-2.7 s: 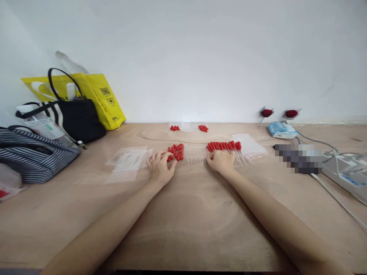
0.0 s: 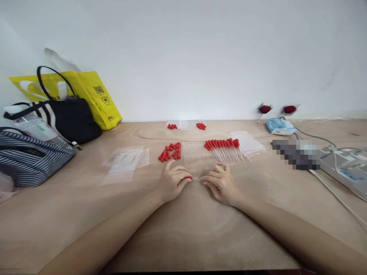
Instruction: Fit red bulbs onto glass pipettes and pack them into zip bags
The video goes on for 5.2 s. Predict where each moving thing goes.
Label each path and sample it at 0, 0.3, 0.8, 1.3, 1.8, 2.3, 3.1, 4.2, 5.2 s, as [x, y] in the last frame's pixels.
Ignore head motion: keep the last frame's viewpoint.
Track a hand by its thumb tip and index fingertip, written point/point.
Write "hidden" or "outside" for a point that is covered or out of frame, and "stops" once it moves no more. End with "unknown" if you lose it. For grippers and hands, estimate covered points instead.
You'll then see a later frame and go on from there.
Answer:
red rubber bulb: [189, 178] [190, 181] [190, 182] [189, 170] [204, 144] [203, 144] [198, 145] stops
glass pipette: [200, 180] [200, 180] [200, 181] [201, 175] [208, 151] [207, 150] hidden [208, 155] [208, 155]
red rubber bulb: hidden hidden hidden hidden hidden hidden [169, 141] [190, 180] [189, 174]
left hand: [190, 178]/[192, 180] [193, 181]/[194, 182] [194, 182]/[194, 183] [191, 177]/[191, 165] [179, 168]/[178, 155] [170, 155]/[171, 149] [172, 143]/[170, 143] [189, 182]/[193, 179] [188, 175]/[191, 176]
right hand: [205, 182]/[201, 182] [206, 180]/[202, 182] [203, 180]/[202, 183] [204, 176]/[202, 175] [208, 151]/[208, 152] [206, 153]/[208, 155] [209, 149]/[214, 153] [206, 180]/[201, 176] [205, 180]/[201, 178]

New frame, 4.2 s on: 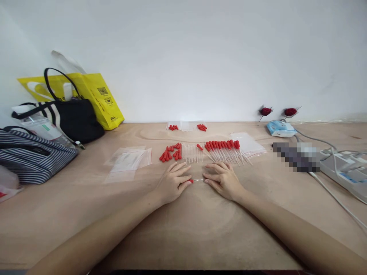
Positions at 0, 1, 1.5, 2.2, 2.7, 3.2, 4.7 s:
red rubber bulb: [191, 180] [189, 174] [189, 178] [191, 183] [199, 151] [200, 147] [204, 145]
glass pipette: [201, 180] [200, 176] [199, 180] [199, 183] [208, 157] [205, 154] hidden
left hand: [190, 182]/[194, 180] [189, 176]/[191, 176] [191, 179]/[192, 181] [193, 184]/[193, 186] [185, 171]/[186, 160] [185, 173]/[185, 167] [184, 174]/[184, 170]
right hand: [206, 181]/[202, 177] [205, 180]/[202, 178] [206, 183]/[199, 181] [202, 182]/[200, 184] [210, 161]/[209, 162] [207, 153]/[209, 157] [206, 149]/[212, 157]

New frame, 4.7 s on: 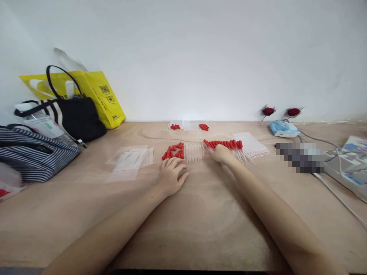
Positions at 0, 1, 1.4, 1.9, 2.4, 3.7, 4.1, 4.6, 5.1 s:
red rubber bulb: hidden [175, 156] [187, 176] [194, 176] [193, 174] [197, 184] [195, 180] [198, 184] [205, 153]
glass pipette: hidden [207, 176] [208, 177] [206, 177] [205, 176] [205, 183] [204, 180] [204, 184] [214, 158]
left hand: [187, 173]/[187, 170] [177, 157]/[175, 158] [182, 177]/[183, 176] [193, 177]/[195, 175] [194, 175]/[195, 175] [199, 185]/[199, 186] [196, 182]/[197, 179] [199, 185]/[200, 185] [191, 173]/[187, 156]
right hand: [208, 149]/[214, 157] [212, 178]/[217, 177] [214, 176]/[218, 178] [211, 177]/[209, 177] [210, 179]/[208, 179] [208, 184]/[206, 186] [208, 182]/[205, 182] [207, 185]/[203, 184] [216, 162]/[213, 160]

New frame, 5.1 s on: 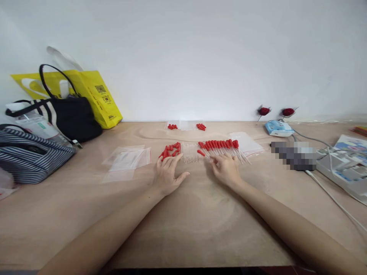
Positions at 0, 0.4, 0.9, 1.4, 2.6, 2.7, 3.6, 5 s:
red rubber bulb: [201, 153] [203, 146] stops
red rubber bulb: hidden hidden hidden [168, 153] [190, 178] [190, 178] [188, 178] [193, 169]
left hand: [187, 173]/[184, 156] [184, 172]/[184, 163] [179, 168]/[178, 162] [180, 159]/[176, 157] [189, 180]/[193, 176] [189, 180]/[193, 175] [190, 179]/[192, 181] [189, 177]/[192, 164]
right hand: [212, 162]/[210, 160] [209, 151]/[209, 152] [203, 152]/[206, 154] [205, 159]/[207, 163] [206, 177]/[203, 176] [206, 177]/[203, 177] [205, 183]/[200, 182] [205, 177]/[204, 178]

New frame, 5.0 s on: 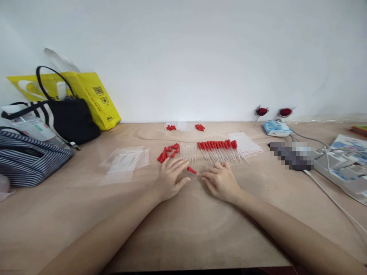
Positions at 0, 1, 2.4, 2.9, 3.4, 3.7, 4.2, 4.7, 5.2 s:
red rubber bulb: [192, 170] [201, 146] stops
glass pipette: [202, 176] [204, 153] hidden [205, 156] stops
red rubber bulb: hidden hidden [171, 154] [185, 181] [190, 177] [190, 176] [188, 179] [190, 183] [191, 184]
glass pipette: hidden hidden [200, 160] [207, 174] [204, 177] [200, 177] [198, 180] [199, 183] [199, 184]
left hand: [188, 178]/[191, 165] [182, 173]/[184, 167] [173, 155]/[171, 155] [185, 182]/[187, 178] [189, 179]/[194, 177] [190, 178]/[193, 177] [191, 179]/[192, 181] [192, 183]/[194, 184] [195, 186]/[195, 187]
right hand: [204, 178]/[203, 179] [203, 151]/[204, 153] [202, 162]/[206, 165] [211, 177]/[211, 173] [208, 178]/[206, 178] [204, 178]/[202, 179] [202, 183]/[200, 184] [207, 182]/[201, 185] [201, 185]/[200, 186]

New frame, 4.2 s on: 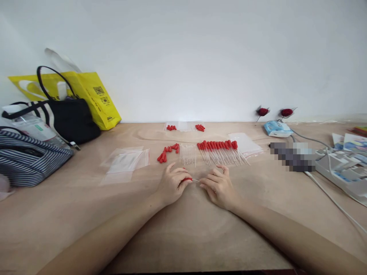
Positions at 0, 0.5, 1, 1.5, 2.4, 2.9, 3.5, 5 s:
red rubber bulb: [188, 180] [190, 184] [191, 185] [189, 181] [198, 146] stops
glass pipette: [198, 181] [199, 184] [199, 185] [199, 181] [200, 153] [200, 154] stops
red rubber bulb: hidden [178, 169] [178, 168] [177, 169] [176, 169] [176, 169] [179, 173] [188, 178]
glass pipette: hidden hidden hidden hidden hidden [193, 158] [199, 165] [196, 180]
left hand: [191, 180]/[191, 182] [192, 183]/[194, 185] [195, 187]/[195, 188] [192, 182]/[193, 183] [179, 170]/[175, 169] [178, 169]/[174, 171] [181, 174]/[178, 174] [190, 177]/[192, 178]
right hand: [202, 183]/[200, 184] [207, 182]/[200, 186] [201, 186]/[200, 187] [204, 183]/[202, 182] [200, 153]/[200, 153] [197, 158]/[199, 160] [204, 169]/[206, 168] [200, 182]/[199, 184]

